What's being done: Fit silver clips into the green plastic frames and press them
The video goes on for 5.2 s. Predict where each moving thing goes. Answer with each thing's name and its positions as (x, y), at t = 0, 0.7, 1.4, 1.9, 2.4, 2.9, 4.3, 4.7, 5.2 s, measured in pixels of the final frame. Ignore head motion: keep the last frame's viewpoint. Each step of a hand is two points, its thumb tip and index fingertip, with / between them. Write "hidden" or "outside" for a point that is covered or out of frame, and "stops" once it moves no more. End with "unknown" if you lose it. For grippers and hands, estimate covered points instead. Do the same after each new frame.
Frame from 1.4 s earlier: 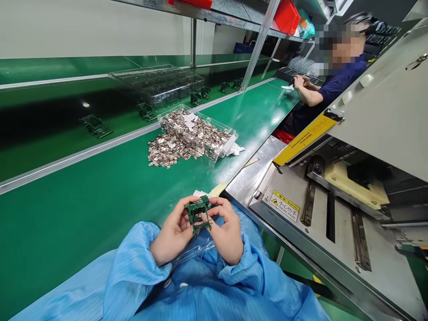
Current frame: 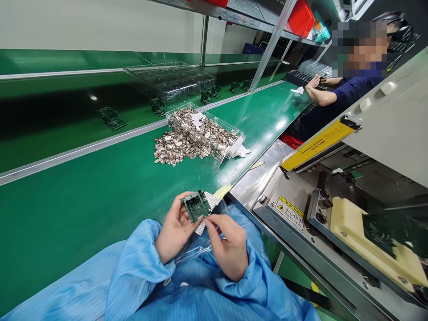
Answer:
green plastic frame: (197, 206) (200, 212) (199, 214) (203, 220) (211, 196) (205, 196) (211, 194) (214, 200) (216, 202)
sheet of silver clips: (207, 210) (207, 210) (207, 210) (207, 210) (205, 223) (204, 226) (206, 222) (207, 226) (207, 226)
left hand: (205, 216)/(194, 196) (204, 219)/(198, 200) (201, 216)/(198, 203) (205, 219)/(202, 204) (213, 200)/(210, 187) (210, 200)/(202, 189) (218, 197)/(209, 185) (217, 203)/(213, 190) (215, 206)/(214, 192)
right hand: (209, 222)/(202, 219) (204, 213)/(203, 215) (203, 215)/(209, 216) (220, 218)/(220, 217) (222, 202)/(213, 212) (222, 204)/(213, 215) (211, 219)/(212, 225) (228, 210)/(226, 208) (215, 202)/(217, 206)

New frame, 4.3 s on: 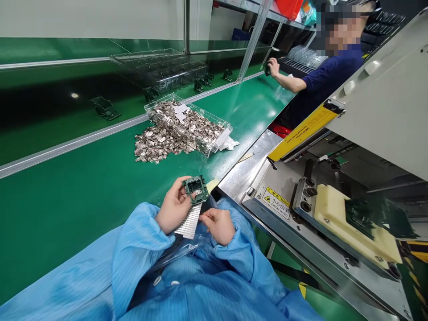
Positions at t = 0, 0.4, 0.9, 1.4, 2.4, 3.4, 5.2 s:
green plastic frame: (195, 190) (198, 196) (201, 198) (208, 206) (394, 222) hidden hidden
green plastic frame: (361, 217) (361, 217) (361, 217) (361, 217) (424, 243) hidden (91, 111)
sheet of silver clips: (189, 220) (191, 224) (190, 224) (194, 230) (175, 196) stops
left hand: (202, 194)/(194, 181) (201, 199)/(198, 186) (200, 202)/(199, 188) (201, 209)/(205, 191) (404, 240)/(391, 193) unknown
right hand: (199, 215)/(200, 221) (213, 206)/(211, 203) (200, 198)/(202, 202) (204, 223)/(213, 192) outside unknown

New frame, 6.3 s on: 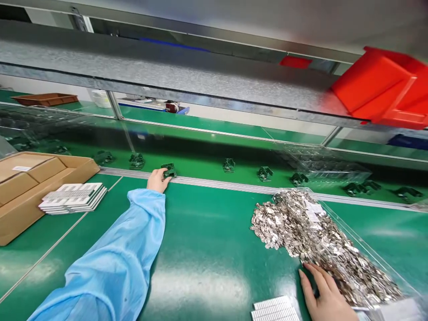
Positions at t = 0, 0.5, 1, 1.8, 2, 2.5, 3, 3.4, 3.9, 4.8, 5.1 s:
green plastic frame: (169, 171) (176, 170) (188, 214) (188, 243) (202, 242) (283, 302) (266, 287) (277, 310) outside outside outside
small silver clip: hidden hidden hidden hidden (313, 260) outside outside outside hidden hidden hidden
left hand: (170, 177)/(167, 170) (179, 173)/(174, 168) (191, 204)/(182, 205) (188, 259)/(195, 224) (210, 265)/(204, 234) outside/(279, 295) outside/(262, 279) outside/(272, 289) outside/(283, 307) outside/(281, 320) outside
right hand: (302, 273)/(304, 264) (306, 273)/(305, 266) (298, 264)/(300, 257) (302, 258)/(297, 258) (313, 265)/(305, 261) outside outside outside outside outside outside

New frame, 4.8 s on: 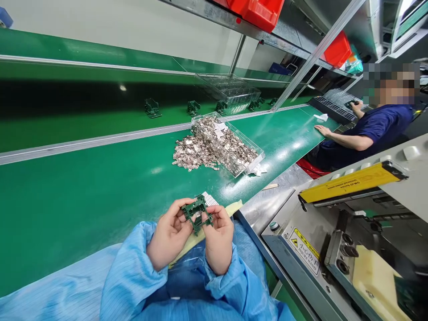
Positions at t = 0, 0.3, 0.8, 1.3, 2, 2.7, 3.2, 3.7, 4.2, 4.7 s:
green plastic frame: (197, 214) (201, 223) (207, 210) (223, 213) (219, 214) (215, 210) (214, 216) (216, 220) (214, 234) (307, 301)
sheet of silver clips: (209, 201) (209, 201) (209, 201) (208, 249) (211, 241) (205, 242) (212, 236) (208, 239) (200, 249) hidden
left hand: (198, 218)/(195, 204) (203, 229)/(199, 212) (209, 217)/(206, 201) (228, 223)/(219, 208) (224, 227)/(218, 209) (222, 223)/(214, 205) (215, 221)/(210, 206) (214, 224)/(211, 209) (211, 236)/(210, 218) (302, 304)/(299, 271)
right hand: (201, 215)/(206, 213) (204, 223)/(211, 222) (233, 230)/(231, 228) (222, 227)/(214, 233) (216, 236)/(206, 250) (218, 235)/(214, 238) (228, 225)/(228, 226) (216, 220)/(216, 223) (219, 236)/(225, 217) outside/(328, 288)

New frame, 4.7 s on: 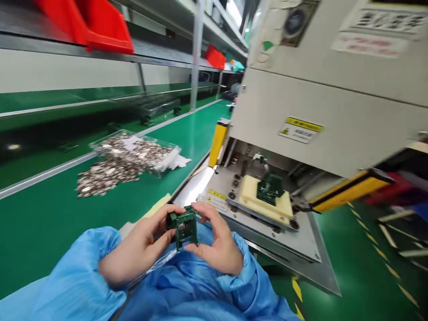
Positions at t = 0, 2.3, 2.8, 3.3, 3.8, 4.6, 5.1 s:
green plastic frame: (270, 188) outside (3, 161) stops
green plastic frame: hidden outside outside outside outside (71, 250) (77, 254)
small silver clip: hidden hidden hidden hidden (126, 178) (66, 249) hidden
left hand: (178, 231)/(183, 212) outside outside unknown

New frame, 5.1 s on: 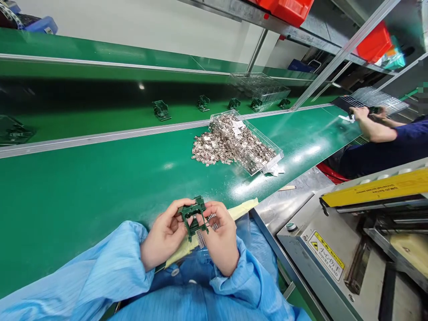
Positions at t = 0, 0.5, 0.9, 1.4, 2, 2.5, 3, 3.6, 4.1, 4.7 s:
green plastic frame: (194, 217) (196, 221) (211, 235) (236, 213) (235, 209) (237, 208) (226, 195) (230, 206) (230, 203) (234, 212)
sheet of silver clips: (208, 229) (208, 229) (208, 229) (222, 221) (223, 224) (226, 224) (218, 226) (220, 231) stops
left hand: (192, 219)/(195, 205) (198, 222)/(198, 208) (216, 239)/(215, 221) (238, 216)/(238, 202) (231, 215)/(236, 200) (232, 213)/(237, 199) (232, 204)/(225, 190) (233, 212)/(230, 196) (235, 208)/(232, 193) (233, 216)/(233, 201)
right hand: (200, 215)/(201, 219) (201, 221)/(208, 222) (220, 237)/(226, 236) (238, 225)/(227, 235) (237, 226)/(228, 237) (233, 233)/(224, 240) (216, 234)/(212, 244) (233, 227)/(226, 240) (218, 237)/(224, 248) (237, 215)/(235, 216)

